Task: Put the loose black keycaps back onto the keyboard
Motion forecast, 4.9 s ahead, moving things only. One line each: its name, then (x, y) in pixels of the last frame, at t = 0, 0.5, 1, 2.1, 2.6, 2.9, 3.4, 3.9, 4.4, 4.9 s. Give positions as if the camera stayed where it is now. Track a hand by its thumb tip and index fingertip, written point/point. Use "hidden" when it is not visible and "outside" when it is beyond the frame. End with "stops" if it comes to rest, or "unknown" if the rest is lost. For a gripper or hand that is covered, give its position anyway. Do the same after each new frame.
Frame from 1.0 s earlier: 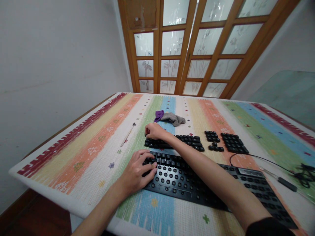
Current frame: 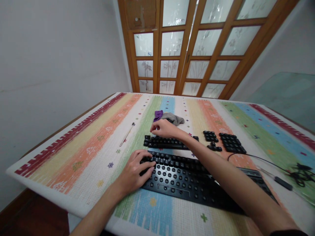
black keycap 1: (151, 132) (156, 162) (154, 165) (154, 165) (154, 165) (154, 165) (154, 165) (154, 165) hidden hidden
black keycap 2: hidden hidden hidden (156, 136) (155, 132) (156, 144) (158, 162) (158, 165) stops
left hand: (152, 167)/(157, 165) (151, 165)/(154, 161) (152, 166)/(155, 169) (145, 160)/(148, 163) (146, 162)/(147, 164) (148, 165)/(148, 170) (144, 161)/(147, 168) (146, 161)/(150, 160) (148, 164)/(154, 163) (152, 169)/(159, 166)
right hand: (154, 132)/(151, 134) (159, 166)/(157, 164) (156, 170)/(156, 172) (158, 134)/(157, 135) (157, 133)/(154, 131) (160, 147)/(156, 144) (160, 164)/(159, 163) (160, 169)/(159, 171) (160, 168)/(161, 171) (161, 169)/(162, 172)

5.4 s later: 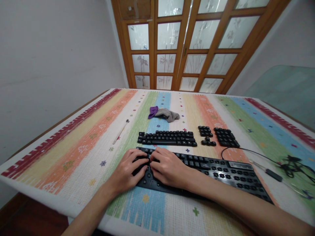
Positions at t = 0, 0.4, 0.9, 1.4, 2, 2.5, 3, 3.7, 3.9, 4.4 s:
left hand: (145, 165)/(150, 162) (145, 165)/(150, 162) (145, 166)/(152, 160) (145, 167)/(153, 163) (150, 167)/(154, 165) (151, 169)/(152, 173) (149, 169)/(156, 164) (146, 168)/(154, 159) (145, 164)/(151, 158) (150, 168)/(154, 163)
right hand: (151, 168)/(154, 170) (152, 166)/(155, 168) (152, 169)/(153, 169) (154, 168)/(154, 168) (151, 168)/(155, 169) (147, 169)/(154, 173) (152, 162)/(156, 164) (158, 130)/(157, 132) (158, 131)/(156, 132) (156, 134)/(154, 132)

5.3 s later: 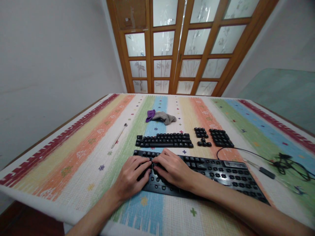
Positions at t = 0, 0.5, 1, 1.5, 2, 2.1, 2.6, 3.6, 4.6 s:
black keycap 4: hidden hidden hidden hidden (159, 135) (158, 135) (157, 132) (158, 166) (158, 165)
left hand: (148, 169)/(154, 164) (149, 172)/(156, 167) (150, 174)/(157, 169) (151, 175)/(157, 170) (151, 176)/(159, 166) (151, 176)/(158, 166) (151, 176)/(159, 166) (150, 171)/(156, 161) (156, 168)/(162, 168)
right hand: (155, 167)/(153, 165) (156, 166)/(155, 168) (156, 167)/(157, 169) (157, 168)/(159, 170) (160, 134)/(160, 137) (159, 134)/(158, 136) (158, 133)/(157, 135) (159, 168)/(157, 166) (160, 168)/(159, 165)

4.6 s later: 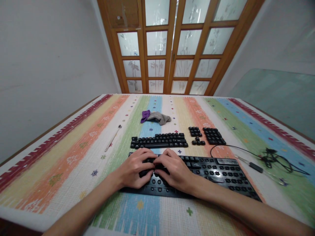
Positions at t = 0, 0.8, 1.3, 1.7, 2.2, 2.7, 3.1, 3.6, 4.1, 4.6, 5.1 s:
black keycap 5: hidden hidden hidden (157, 134) (157, 134) (155, 133) (158, 151) (159, 166) stops
left hand: (152, 170)/(158, 169) (152, 172)/(157, 173) (134, 150)/(140, 145) (127, 144)/(126, 136) (132, 146)/(133, 149) (135, 148)/(135, 152) (141, 155)/(145, 154) (152, 169)/(158, 167) (152, 169)/(159, 168) stops
right hand: (156, 169)/(155, 167) (155, 169)/(157, 163) (157, 143)/(159, 143) (158, 133)/(158, 135) (157, 134)/(157, 136) (155, 133)/(155, 135) (158, 152)/(159, 151) (160, 169)/(160, 166) (160, 170)/(160, 168) (159, 171)/(160, 171) (161, 173)/(163, 174)

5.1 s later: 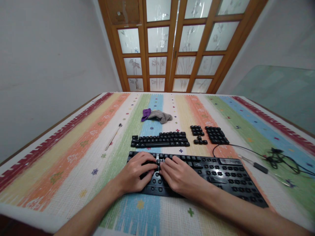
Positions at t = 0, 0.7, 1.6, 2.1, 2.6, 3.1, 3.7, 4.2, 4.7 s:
black keycap 6: hidden hidden (161, 134) (160, 133) (164, 133) (174, 168) (166, 168) stops
left hand: (152, 170)/(159, 170) (152, 169)/(162, 160) (155, 179)/(165, 169) (157, 185)/(166, 166) (160, 168)/(166, 155) (164, 154)/(165, 155) (166, 157)/(165, 159) (164, 163)/(167, 156) (162, 165)/(168, 157)
right hand: (161, 173)/(163, 173) (154, 182)/(156, 178) (162, 134)/(163, 138) (161, 134)/(160, 135) (165, 134)/(165, 134) (178, 171)/(177, 170) (168, 171)/(167, 172) (170, 170)/(168, 172) (171, 170)/(168, 172)

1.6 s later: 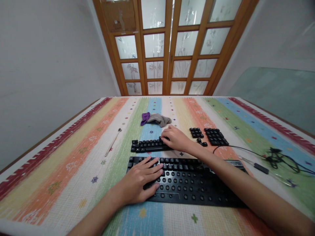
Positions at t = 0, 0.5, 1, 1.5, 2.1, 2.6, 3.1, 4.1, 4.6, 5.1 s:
black keycap 6: (161, 138) (160, 137) (164, 137) (176, 173) (168, 173) stops
left hand: (157, 184)/(166, 173) (159, 191)/(168, 171) (162, 173)/(167, 160) (164, 158)/(166, 159) (167, 162)/(166, 164) (166, 168)/(168, 160) (163, 170)/(169, 161) (161, 175)/(170, 176) (160, 177)/(169, 178) (162, 179)/(169, 178)
right hand: (162, 138)/(163, 142) (161, 137)/(160, 139) (165, 138)/(165, 138) (180, 175)/(179, 175) (170, 176)/(169, 177) (172, 175)/(169, 177) (172, 175)/(170, 178) (171, 174)/(168, 175) (175, 187)/(165, 174) (170, 186)/(168, 182)

